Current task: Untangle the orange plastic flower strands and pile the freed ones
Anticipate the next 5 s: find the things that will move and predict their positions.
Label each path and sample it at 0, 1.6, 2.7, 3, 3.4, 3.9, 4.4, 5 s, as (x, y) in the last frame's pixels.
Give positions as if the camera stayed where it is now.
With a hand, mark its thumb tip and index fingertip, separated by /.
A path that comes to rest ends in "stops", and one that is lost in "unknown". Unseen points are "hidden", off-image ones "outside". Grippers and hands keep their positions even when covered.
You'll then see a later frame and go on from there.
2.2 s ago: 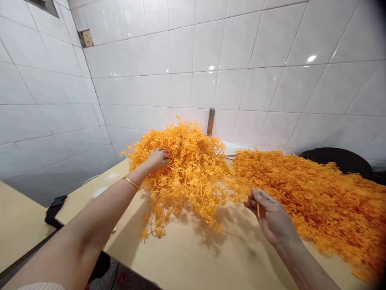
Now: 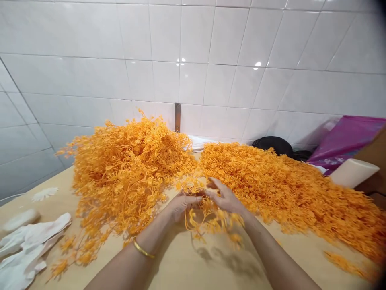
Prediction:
orange plastic flower strand: (206, 205) (204, 201) (208, 209) (205, 199) (204, 202) (207, 195) (201, 191) (203, 188)
right hand: (209, 190)/(208, 181) (208, 196)/(211, 197) (222, 181)/(223, 188) (233, 178)/(235, 176) (206, 194)/(205, 195) (222, 183)/(222, 189) (261, 177)/(259, 182) (230, 176)/(228, 181)

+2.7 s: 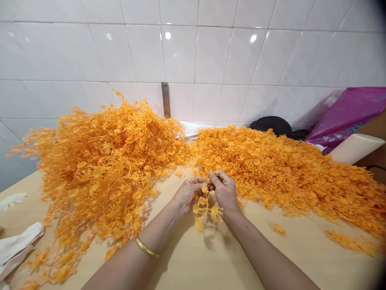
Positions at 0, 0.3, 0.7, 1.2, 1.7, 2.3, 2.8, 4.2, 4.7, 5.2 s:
orange plastic flower strand: (205, 201) (201, 190) (200, 193) (203, 185) (196, 181) (198, 178) (195, 177) (194, 184) (197, 183) (190, 183)
left hand: (209, 187)/(206, 185) (197, 182)/(194, 181) (198, 181)/(196, 183) (206, 187)/(201, 192) (200, 185)/(197, 189) (197, 182)/(196, 185) (179, 170)/(192, 177) (198, 181)/(198, 181) (198, 180)/(197, 181) (198, 180)/(196, 185)
right hand: (219, 169)/(220, 176) (231, 164)/(233, 161) (201, 185)/(201, 186) (219, 171)/(219, 177) (262, 161)/(260, 166) (229, 163)/(225, 168) (211, 175)/(212, 180) (246, 159)/(250, 164) (207, 181)/(212, 187) (251, 158)/(250, 167)

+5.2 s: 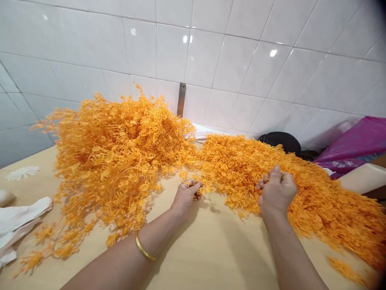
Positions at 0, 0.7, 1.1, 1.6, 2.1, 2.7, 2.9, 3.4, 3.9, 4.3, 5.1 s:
orange plastic flower strand: (197, 185) (195, 184) (199, 186) (201, 191) (190, 180) (198, 181) (192, 189) (189, 193) (191, 204) (198, 201) (197, 197)
left hand: (205, 183)/(202, 188) (204, 182)/(201, 188) (204, 183)/(202, 185) (206, 183)/(203, 188) (191, 173)/(201, 176) (193, 173)/(202, 178) (190, 175)/(198, 181) (200, 181)/(200, 187) (215, 206)/(203, 213) (212, 192)/(214, 202) (197, 174)/(200, 181)
right hand: (263, 170)/(260, 179) (245, 171)/(246, 182) (205, 190)/(207, 198) (203, 204)/(212, 212) (218, 209)/(221, 208) (206, 190)/(211, 200) (200, 203)/(209, 211) (225, 186)/(236, 195) (208, 188)/(203, 185) (225, 178)/(225, 186) (212, 190)/(213, 198)

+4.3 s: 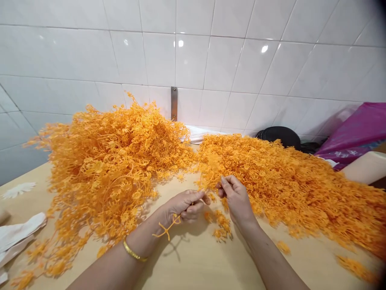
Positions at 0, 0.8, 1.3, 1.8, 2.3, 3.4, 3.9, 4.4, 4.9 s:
orange plastic flower strand: (193, 205) (192, 201) (191, 205) (194, 205) (184, 201) (190, 206) (188, 205) (188, 201) (187, 177)
left hand: (206, 195)/(209, 205) (191, 177)/(195, 184) (193, 183)/(192, 186) (192, 182)/(191, 183) (188, 179)/(184, 185) (191, 181)/(191, 182) (188, 181)/(192, 182) (186, 174)/(186, 180) (185, 165)/(179, 166)
right hand: (220, 179)/(220, 187) (207, 193)/(208, 201) (198, 198)/(199, 193) (197, 198)/(197, 202) (198, 203)/(198, 209) (189, 200)/(188, 207) (187, 200)/(182, 202) (205, 205)/(203, 217) (206, 239)/(199, 227)

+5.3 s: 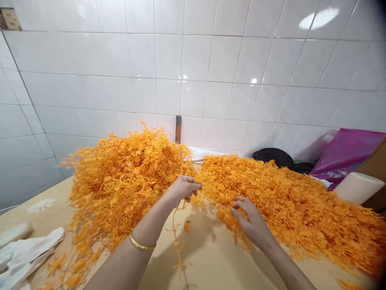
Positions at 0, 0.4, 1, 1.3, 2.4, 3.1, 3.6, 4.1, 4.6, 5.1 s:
orange plastic flower strand: (188, 205) (191, 211) (194, 212) (196, 218) (198, 217) (204, 215) (200, 217) (192, 209) (185, 190) (199, 193)
left hand: (203, 184)/(197, 189) (202, 197)/(196, 201) (206, 197)/(197, 201) (210, 206)/(203, 209) (204, 198)/(198, 201) (206, 198)/(200, 202) (196, 187)/(192, 194) (194, 183)/(190, 190) (189, 155)/(188, 162) (206, 190)/(192, 194)
right hand: (234, 208)/(233, 212) (210, 186)/(210, 182) (234, 183)/(233, 186) (214, 190)/(211, 188) (229, 182)/(226, 184) (237, 182)/(235, 185) (207, 195)/(205, 195) (239, 182)/(238, 187) (208, 203)/(209, 188) (221, 187)/(222, 186)

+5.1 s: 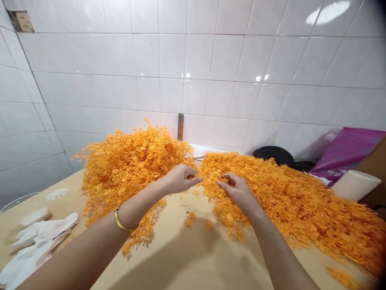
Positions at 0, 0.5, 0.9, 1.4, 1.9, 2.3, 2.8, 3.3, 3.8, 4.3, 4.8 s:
orange plastic flower strand: (198, 184) (197, 191) (186, 177) (196, 195) (196, 198) (195, 205) (201, 204) (196, 205) (197, 207) (202, 215) (204, 213)
left hand: (204, 181)/(192, 184) (201, 176)/(199, 179) (184, 170)/(182, 165) (189, 179)/(197, 180) (194, 189)/(195, 184) (197, 190)/(198, 193) (201, 196)/(201, 197) (197, 192)/(196, 195) (201, 193)/(200, 200) (206, 203)/(201, 207) (206, 199)/(201, 202)
right hand: (219, 180)/(220, 180) (201, 211)/(189, 200) (191, 216)/(187, 210) (201, 184)/(200, 181) (206, 185)/(206, 181) (198, 191)/(197, 191) (218, 180)/(220, 185) (204, 187)/(204, 187) (219, 180)/(219, 185) (214, 182)/(216, 187) (221, 179)/(222, 184)

